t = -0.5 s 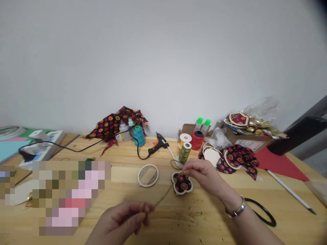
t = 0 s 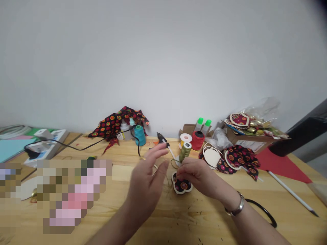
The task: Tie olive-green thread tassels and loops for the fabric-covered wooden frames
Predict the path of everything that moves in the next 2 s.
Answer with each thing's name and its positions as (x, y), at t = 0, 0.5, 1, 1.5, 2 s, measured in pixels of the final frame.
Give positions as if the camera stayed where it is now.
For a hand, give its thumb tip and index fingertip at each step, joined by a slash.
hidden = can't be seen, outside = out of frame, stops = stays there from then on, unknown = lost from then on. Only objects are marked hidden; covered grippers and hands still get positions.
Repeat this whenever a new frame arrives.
olive-green thread strand: (173, 185) (176, 176) (173, 174) (170, 170) (169, 169)
left hand: (167, 163)/(170, 155) (181, 174)/(185, 184) (176, 173)/(179, 177) (173, 168)/(176, 170) (171, 165)/(174, 168)
right hand: (179, 173)/(177, 182) (180, 172)/(179, 181) (182, 161)/(181, 169) (182, 144)/(179, 148) (189, 132)/(187, 134)

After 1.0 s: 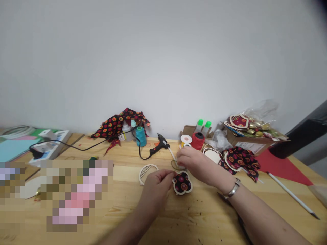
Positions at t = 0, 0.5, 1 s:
olive-green thread strand: (173, 174) (170, 170) (169, 169)
left hand: (176, 173)/(179, 177) (173, 168)/(176, 171) (171, 166)/(174, 168)
right hand: (182, 161)/(181, 169) (182, 145)/(179, 148) (189, 133)/(187, 135)

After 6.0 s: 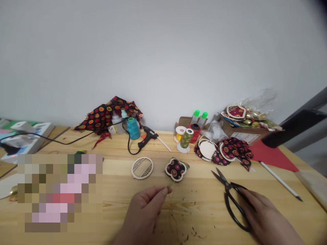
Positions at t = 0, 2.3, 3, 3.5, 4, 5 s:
black scissors: (232, 194) hidden hidden (208, 214) (181, 234) (219, 193)
olive-green thread strand: (169, 191) (169, 203) (167, 204) (158, 194) (161, 193) (162, 194)
left hand: (170, 186)/(172, 191) (170, 202)/(174, 204) (168, 203)/(171, 205) (158, 194)/(161, 195) (161, 192)/(165, 195) (160, 192)/(162, 196)

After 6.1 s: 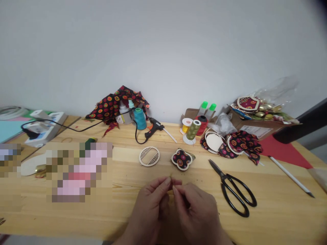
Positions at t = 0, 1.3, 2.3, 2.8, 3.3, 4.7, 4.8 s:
olive-green thread strand: (171, 181) (173, 185) (180, 189) (183, 187) (172, 187) (168, 179) (170, 182)
left hand: (172, 178)/(177, 183) (177, 181)/(181, 183) (180, 187)/(182, 207) (183, 191)/(186, 195) (174, 185)/(178, 191) (147, 170)/(148, 175) (150, 176)/(150, 174)
right hand: (180, 189)/(173, 195) (177, 199)/(172, 207) (181, 185)/(183, 191) (184, 179)/(185, 185) (179, 180)/(174, 158) (190, 181)/(190, 190) (190, 183)/(191, 192)

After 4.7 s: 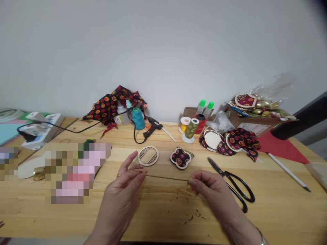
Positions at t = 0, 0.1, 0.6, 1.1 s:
olive-green thread strand: (167, 178) (168, 181) (181, 184) hidden
left hand: (145, 170)/(146, 175) (148, 176)/(149, 174) (174, 192)/(184, 177) (179, 192)/(189, 191)
right hand: (188, 180)/(189, 188) (188, 182)/(189, 190) (177, 193)/(181, 208) (178, 195)/(178, 202)

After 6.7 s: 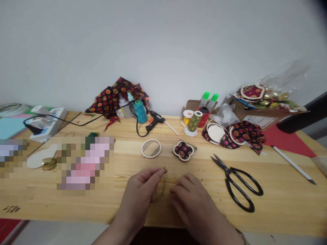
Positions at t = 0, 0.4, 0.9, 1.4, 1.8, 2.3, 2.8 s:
olive-green thread strand: (164, 178) (165, 176) (184, 170) (183, 173) (183, 175) (183, 176) (186, 181)
left hand: (164, 169)/(166, 172) (163, 169)/(165, 172) (181, 167)/(184, 175) (181, 170)/(183, 182) (182, 171)/(183, 183) (182, 172)/(182, 185) (186, 177)/(189, 188)
right hand: (177, 197)/(173, 201) (174, 191)/(170, 198) (185, 173)/(187, 181) (182, 175)/(180, 180) (183, 174)/(185, 183) (183, 175)/(179, 166) (186, 181)/(183, 176)

